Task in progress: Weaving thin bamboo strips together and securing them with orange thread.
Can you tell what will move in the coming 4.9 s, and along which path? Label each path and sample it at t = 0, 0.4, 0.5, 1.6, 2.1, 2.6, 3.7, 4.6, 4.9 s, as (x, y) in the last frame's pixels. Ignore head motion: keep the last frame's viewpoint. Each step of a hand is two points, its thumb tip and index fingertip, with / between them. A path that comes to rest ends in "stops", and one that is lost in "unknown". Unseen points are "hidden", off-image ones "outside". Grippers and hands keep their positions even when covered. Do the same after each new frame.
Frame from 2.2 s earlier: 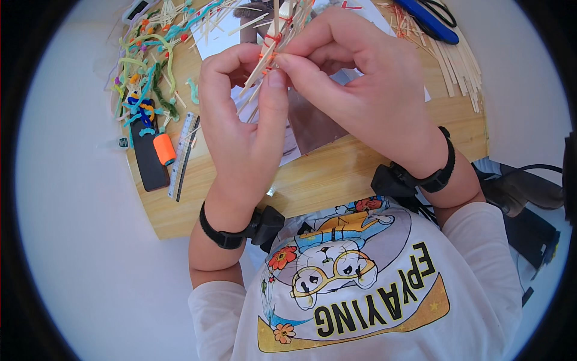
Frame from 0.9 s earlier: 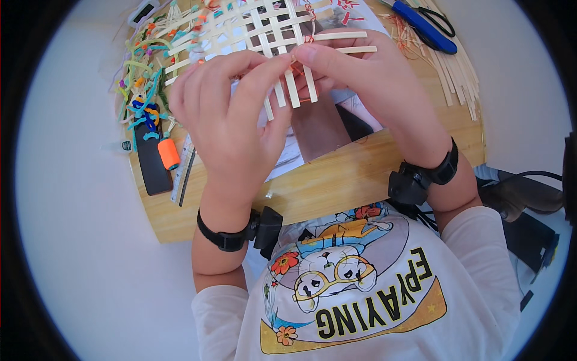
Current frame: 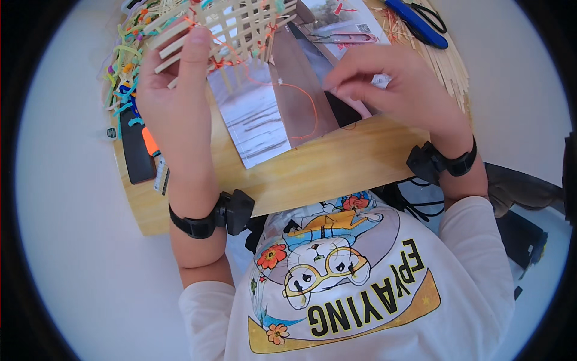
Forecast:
woven bamboo strip lattice: (236, 29) (239, 30) (238, 29) (303, 69) (317, 100) (327, 88) (312, 30) (307, 28) (308, 29)
length of orange thread: (302, 94) (292, 92) (290, 93) (365, 38) (319, 59) (326, 82) (311, 78) (317, 63) (317, 63)
left hand: (200, 26)/(190, 26) (198, 28)/(197, 26) (197, 27)/(196, 24) (270, 53)/(265, 49) (297, 73)/(292, 72) (301, 73)/(295, 59) (299, 82)/(280, 57) (305, 88)/(283, 49) (306, 94)/(277, 43)
right hand: (346, 90)/(335, 81) (319, 135)/(318, 130) (320, 139)/(319, 136) (437, 11)/outside (330, 44)/(330, 37) (336, 55)/(341, 44) (323, 88)/(324, 74) (325, 72)/(327, 59) (326, 74)/(328, 60)

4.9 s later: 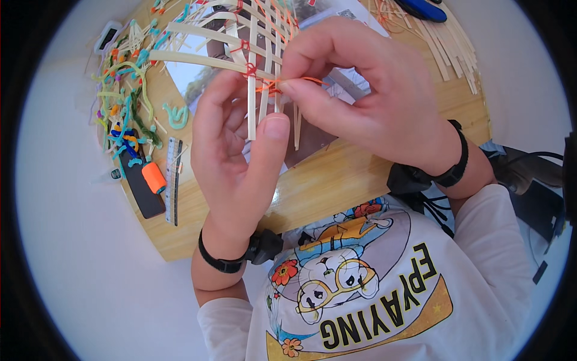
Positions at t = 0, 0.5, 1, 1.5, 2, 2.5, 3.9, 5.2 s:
woven bamboo strip lattice: (264, 41) (257, 52) (261, 47) (266, 56) (251, 45) (244, 66) (193, 65) (219, 62)
length of orange thread: (284, 81) (286, 87) (286, 88) (294, 46) (269, 48) (350, 4) (293, 41) (210, 80)
left hand: (278, 122)/(235, 67) (246, 100)/(245, 86) (255, 104)/(248, 88) (233, 95)/(236, 72) (217, 73)/(213, 60) (205, 77)/(192, 64) (163, 81)/(151, 75) (211, 92)/(188, 82)
right hand: (298, 91)/(296, 74) (292, 99)/(297, 80) (299, 99)/(305, 81) (313, 62)/(315, 50) (336, 67)/(328, 53) unknown

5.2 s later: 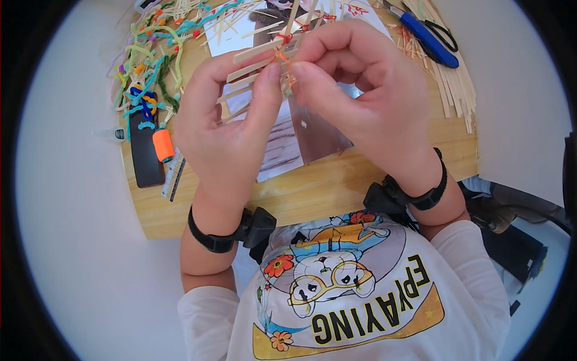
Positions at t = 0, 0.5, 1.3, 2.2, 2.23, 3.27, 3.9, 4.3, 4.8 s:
woven bamboo strip lattice: (290, 50) (294, 49) (288, 44) (287, 23) (288, 23) (298, 43) (295, 34) (304, 40) (321, 53)
length of orange thread: (285, 60) (292, 61) (280, 86) (286, 74) (286, 74) (298, 79) (280, 92) (290, 101) (295, 117)
left hand: (273, 71)/(257, 55) (274, 75)/(257, 60) (263, 67)/(242, 48) (261, 70)/(251, 55) (263, 70)/(253, 55) (277, 72)/(269, 42) (267, 74)/(258, 48) (266, 80)/(258, 57) (285, 88)/(279, 57)
right hand: (300, 73)/(302, 58) (309, 69)/(309, 58) (297, 89)/(296, 84) (310, 78)/(305, 71) (310, 78)/(305, 70) (315, 75)/(305, 80) (296, 91)/(296, 90) (301, 100)/(304, 100) (308, 108)/(298, 109)

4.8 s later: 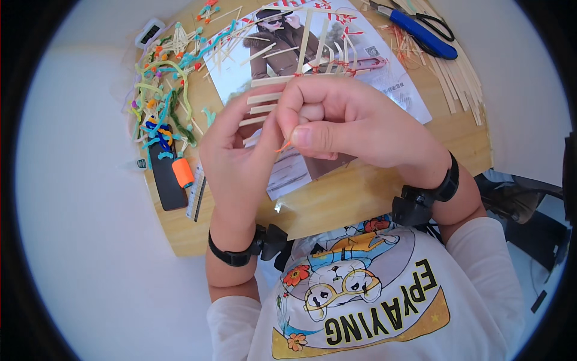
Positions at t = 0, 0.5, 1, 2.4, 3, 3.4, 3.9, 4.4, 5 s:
woven bamboo strip lattice: (307, 77) (306, 97) (301, 101) hidden (286, 83) (300, 104) (324, 140) (322, 137) (309, 110)
length of orange thread: (284, 147) (309, 163) (313, 176) (284, 102) (280, 105) (313, 107) (334, 135) (331, 138) (313, 124)
right hand: (293, 138)/(287, 138) (319, 165)/(322, 164) (338, 182)/(339, 178) (299, 110)/(307, 101) (291, 113)/(304, 96) (319, 105)/(320, 88) (356, 111)/(352, 99) (346, 113)/(342, 102) (346, 101)/(348, 92)

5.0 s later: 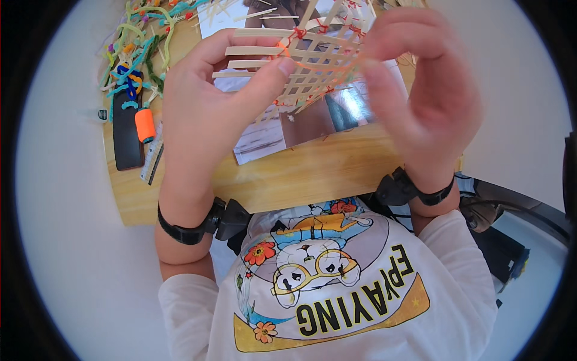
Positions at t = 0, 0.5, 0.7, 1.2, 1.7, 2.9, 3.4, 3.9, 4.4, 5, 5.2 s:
woven bamboo strip lattice: (314, 65) (300, 55) (301, 55) (302, 56) (299, 53) (318, 77) (321, 85) (320, 85) (319, 79) (296, 58) (299, 58)
length of orange thread: (329, 69) (293, 55) (295, 54) (300, 52) (288, 48) (303, 103) (310, 110) (309, 110) (308, 105) (283, 87) (283, 88)
pink-handled thread snips: hidden hidden hidden hidden hidden hidden (354, 69) (352, 69) (355, 67) (349, 43) (347, 43)
left hand: (290, 69)/(280, 48) (287, 62)/(275, 45) (290, 65)/(275, 48) (290, 63)/(273, 44) (293, 62)/(274, 43) (283, 57)/(277, 49) (292, 61)/(287, 55) (289, 62)/(284, 53) (288, 58)/(284, 51) (254, 31)/(251, 30) (257, 30)/(252, 33)
right hand: (369, 55)/(377, 44) (310, 71)/(319, 58) (309, 69)/(317, 54) (318, 63)/(325, 47) (311, 66)/(317, 56) (403, 20)/(394, 9) (371, 75)/(346, 59) (376, 74)/(348, 56) (377, 74)/(351, 55) (364, 50)/(346, 30) (363, 52)/(354, 33)

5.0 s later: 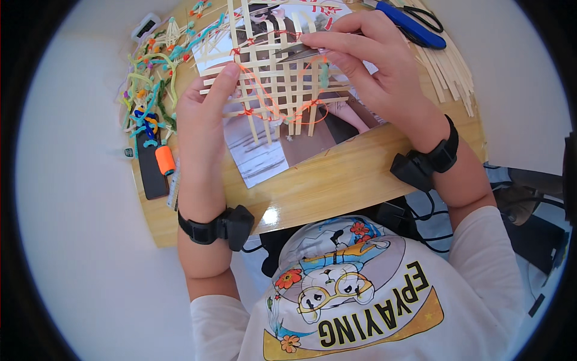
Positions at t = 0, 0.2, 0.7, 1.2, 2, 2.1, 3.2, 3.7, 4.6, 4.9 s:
woven bamboo strip lattice: (279, 79) (282, 79) (281, 76) (315, 111) (316, 130) (315, 127) (318, 126) stops
length of orange thread: (273, 110) (274, 111) (271, 105) (303, 139) (308, 152) (308, 149) (311, 147) stops
pink-handled thread snips: (320, 51) (318, 53) (323, 50) (320, 52) (328, 84) (327, 83) (335, 96) stops
left hand: (230, 67)/(234, 63) (232, 65)/(235, 66) (231, 67)/(236, 65) (282, 85)/(285, 88) (283, 111)/(290, 108) stops
right hand: (334, 54)/(307, 40) (331, 57)/(315, 41) (335, 58)/(313, 44) (327, 60)/(311, 40) (352, 84)/(335, 69) (352, 83)/(336, 68) (354, 94)/(336, 86) (351, 85)/(339, 73) (357, 89)/(342, 79) (353, 90)/(338, 81)

